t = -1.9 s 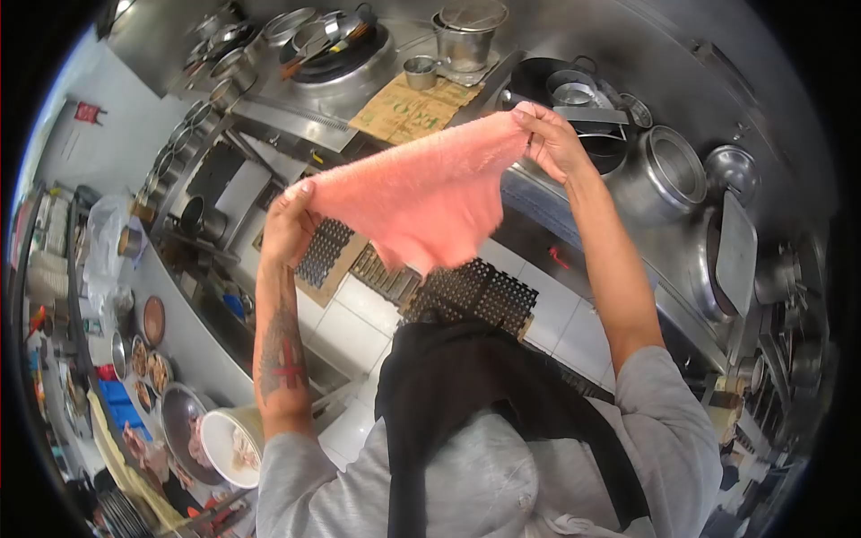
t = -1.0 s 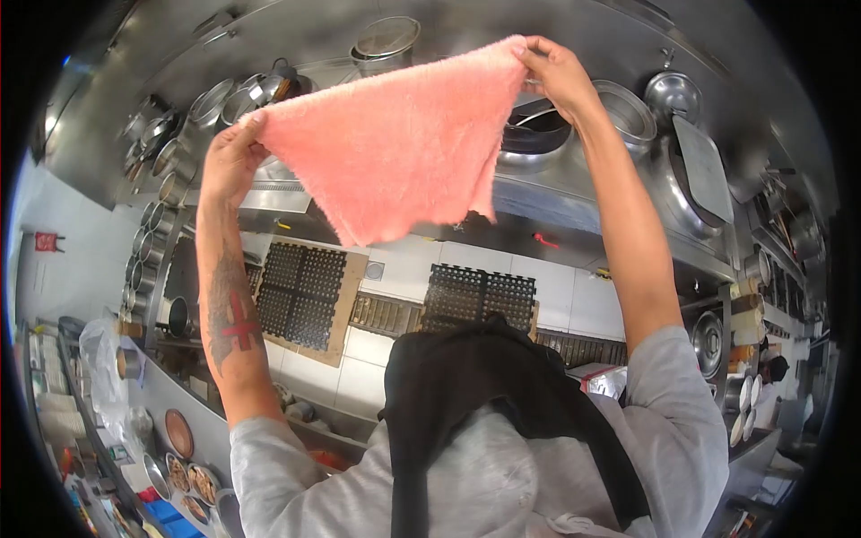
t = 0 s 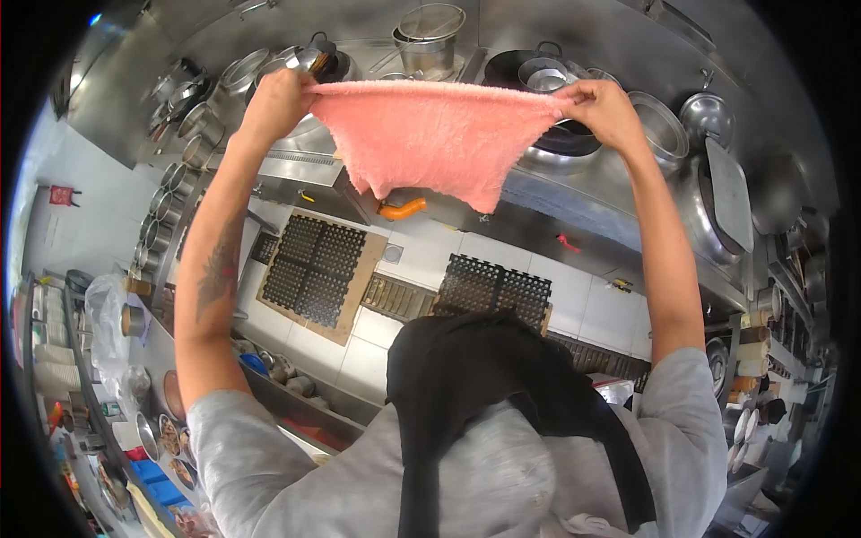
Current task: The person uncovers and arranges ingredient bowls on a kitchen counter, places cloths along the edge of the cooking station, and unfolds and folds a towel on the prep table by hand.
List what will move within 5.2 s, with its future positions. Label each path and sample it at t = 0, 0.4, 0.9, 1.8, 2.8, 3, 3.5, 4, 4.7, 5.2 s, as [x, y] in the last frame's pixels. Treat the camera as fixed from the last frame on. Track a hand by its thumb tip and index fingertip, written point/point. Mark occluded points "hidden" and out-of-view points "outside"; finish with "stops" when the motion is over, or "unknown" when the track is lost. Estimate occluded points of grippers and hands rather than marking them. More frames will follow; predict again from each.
pink cloth: [433, 137] [467, 62] [501, 222] [600, 183] [629, 216] [635, 220] stops
blue-grey cloth: hidden hidden hidden hidden hidden hidden hidden [308, 536] outside [213, 334]
white towel with red print: [308, 509] [308, 509] [308, 509] [308, 509] [308, 509] [308, 509] [308, 509] [263, 521] [250, 535] outside
left hand: [308, 101]/[311, 84] [288, 14]/[303, 10] [418, 197]/[417, 182] [521, 158]/[534, 155] [594, 239]/[607, 204] [562, 229]/[556, 198] [286, 529]/[274, 532] [270, 528]/[240, 516] outside [207, 408]/[187, 408]
right hand: [559, 111]/[558, 97] [623, 23]/[606, 11] [588, 225]/[590, 210] [662, 213]/[658, 208] [645, 234]/[658, 218] [673, 233]/[690, 226] [392, 284]/[367, 269] [257, 510]/[239, 509] [253, 519]/[227, 511] [256, 292]/[243, 268]

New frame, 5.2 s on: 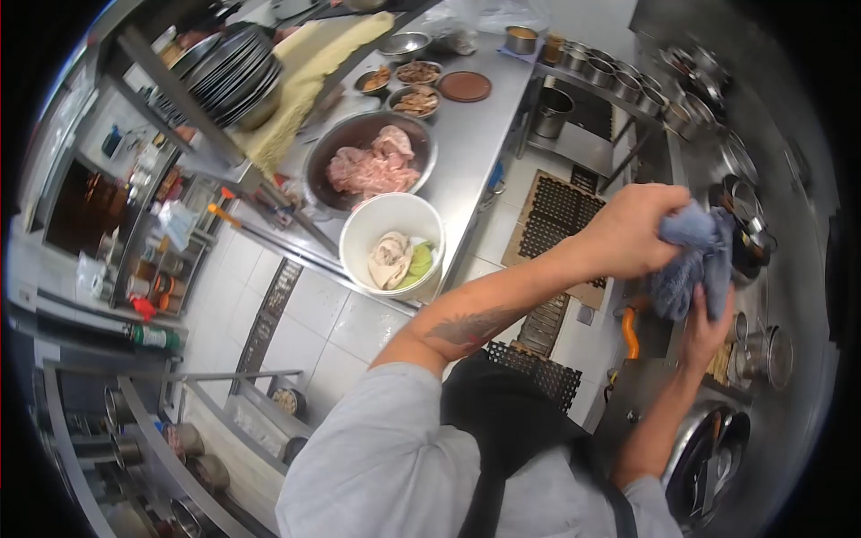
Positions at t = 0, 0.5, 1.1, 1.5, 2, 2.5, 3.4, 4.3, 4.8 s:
blue-grey cloth: [693, 256] [673, 459] [661, 530] [638, 536] [647, 531] outside [644, 503] [647, 477] [638, 479]
left hand: [674, 258]/[675, 231] [709, 449]/[711, 446] [717, 471]/[716, 479] [671, 510]/[666, 512] [707, 503]/[714, 499] [771, 478]/[771, 488] [661, 493]/[672, 497] [660, 469]/[664, 463] [656, 468]/[661, 459]
right hand: [697, 288]/[710, 274] [719, 445]/[726, 446] outside outside outside unknown

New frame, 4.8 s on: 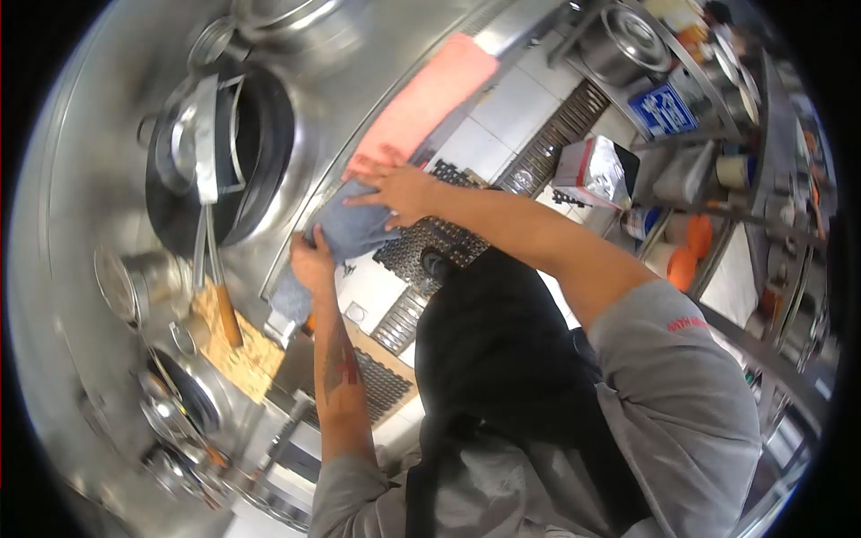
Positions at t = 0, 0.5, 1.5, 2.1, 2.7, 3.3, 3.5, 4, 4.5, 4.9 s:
blue-grey cloth: [352, 219] [399, 195] [323, 334] hidden hidden hidden hidden hidden hidden hidden
white towel with red print: hidden hidden hidden [559, 515] [556, 527] [544, 496] stops
white plastic bucket: hidden hidden outside outside [624, 516] [598, 481] [582, 474] [601, 459] [617, 354] [633, 320]
round brown lid: hidden hidden hidden outside outside outside outside [592, 489] [636, 357] [641, 327]
left hand: [319, 229]/[307, 236] [402, 171]/[363, 133] [415, 327]/[369, 337] [579, 518]/[581, 510] [646, 501]/[653, 496] [620, 471]/[619, 466] [597, 451]/[601, 448] [610, 434]/[598, 429] [624, 333]/[616, 327] [629, 313]/[626, 301]
right hand: [391, 228]/[347, 205] [491, 106]/[496, 100] [528, 187]/[521, 180] [520, 529]/[513, 532] outside [441, 534]/outside [448, 532]/[447, 535] [562, 477]/[563, 475] [616, 396]/[606, 397] [538, 373]/[529, 371]

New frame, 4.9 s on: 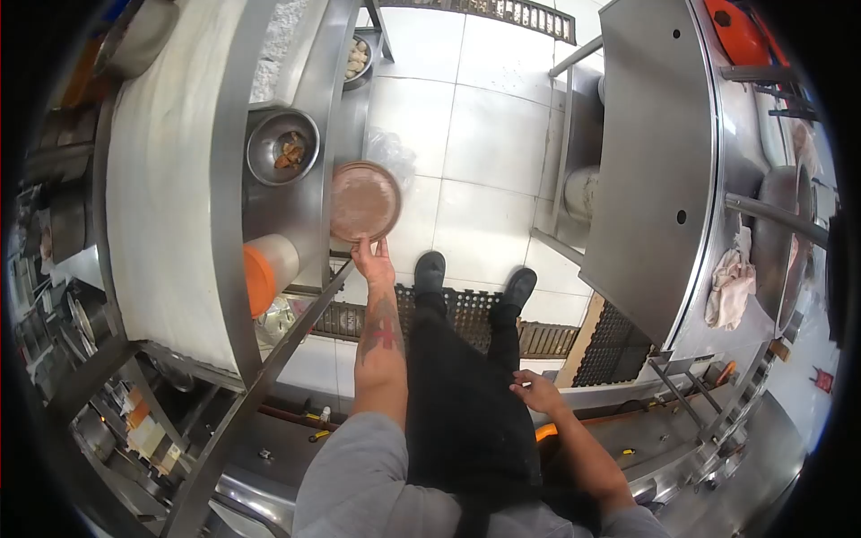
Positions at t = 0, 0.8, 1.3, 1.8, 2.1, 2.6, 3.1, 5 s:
white towel with red print: [730, 286] [730, 286] [735, 284] [733, 339] [735, 294] [771, 416] hidden hidden
white plastic bucket: [366, 215] [332, 242] stops
round brown lid: [363, 202] [330, 237] stops
large steel bowl of raw meat: [784, 253] [784, 253] [765, 310] [787, 325] stops
left hand: [363, 233]/[356, 233] [553, 329]/[548, 329] [732, 340]/[749, 318] [766, 354]/[763, 345] [774, 309]/[779, 280] [796, 433]/[796, 424] unknown
right hand: [511, 386]/[517, 374] [772, 375]/[763, 362] [756, 381]/[753, 370] [780, 365]/[778, 358] [754, 379]/[759, 365] [770, 449]/[776, 439] unknown

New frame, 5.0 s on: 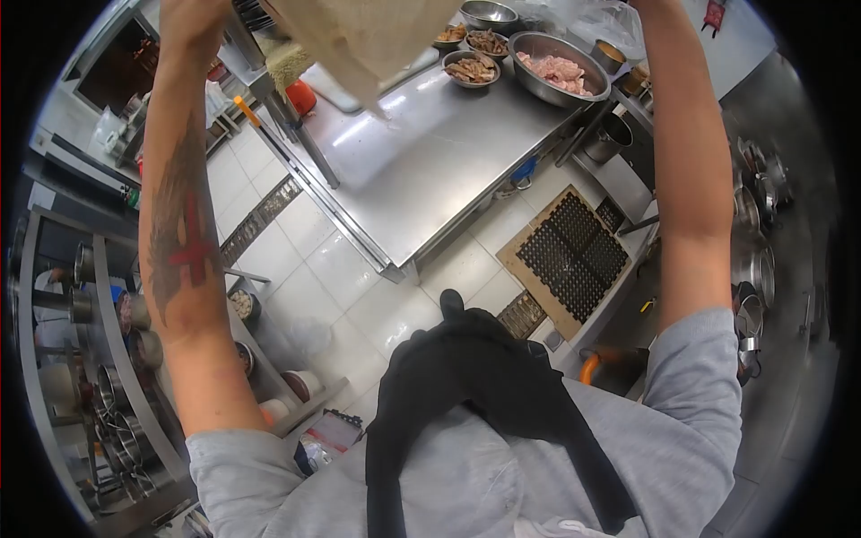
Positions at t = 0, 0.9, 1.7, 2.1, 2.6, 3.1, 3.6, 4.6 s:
white towel with red print: [370, 38] [392, 158] [391, 162] [400, 133] [397, 148] [407, 149] [404, 140] [401, 149]
left hand: outside [351, 223]/[346, 215] [336, 110]/[332, 115] [369, 124]/[362, 119] [373, 228]/[371, 215] [373, 233]/[367, 227] [372, 211]/[368, 215] [339, 108]/[338, 109]
right hand: outside [453, 161]/[454, 163] [393, 94]/[399, 89] [417, 85]/[418, 78] [478, 188]/[469, 176] [505, 164]/[505, 162] [478, 167]/[484, 165] [414, 79]/[415, 76]

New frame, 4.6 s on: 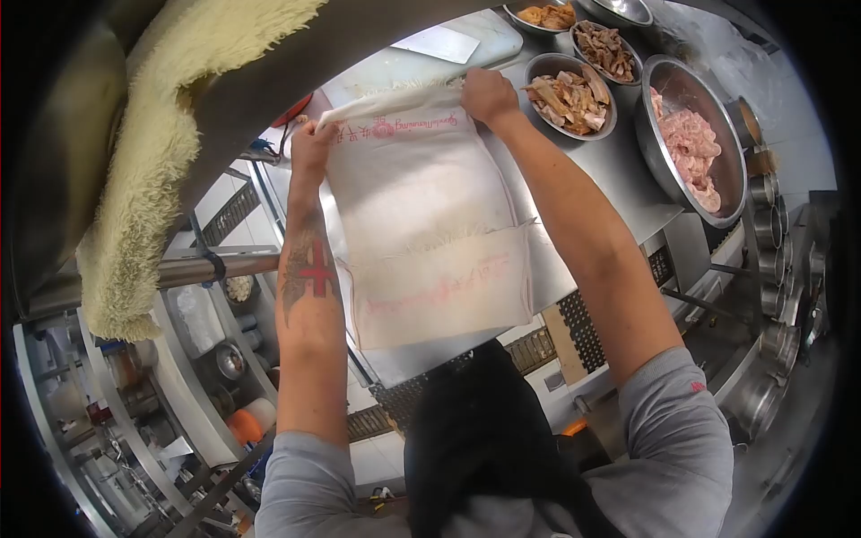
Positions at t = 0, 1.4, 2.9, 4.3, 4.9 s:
white towel with red print: [424, 215] [433, 249] [423, 241] [431, 236] [429, 267]
left hand: [336, 126]/[335, 127] [338, 174]/[336, 166] [382, 325]/[365, 296] [340, 208]/[342, 198] [349, 302]/[359, 294]
right hand: [469, 92]/[474, 84] [498, 146]/[491, 133] [497, 322]/[502, 267] [509, 176]/[503, 166] [527, 274]/[520, 268]

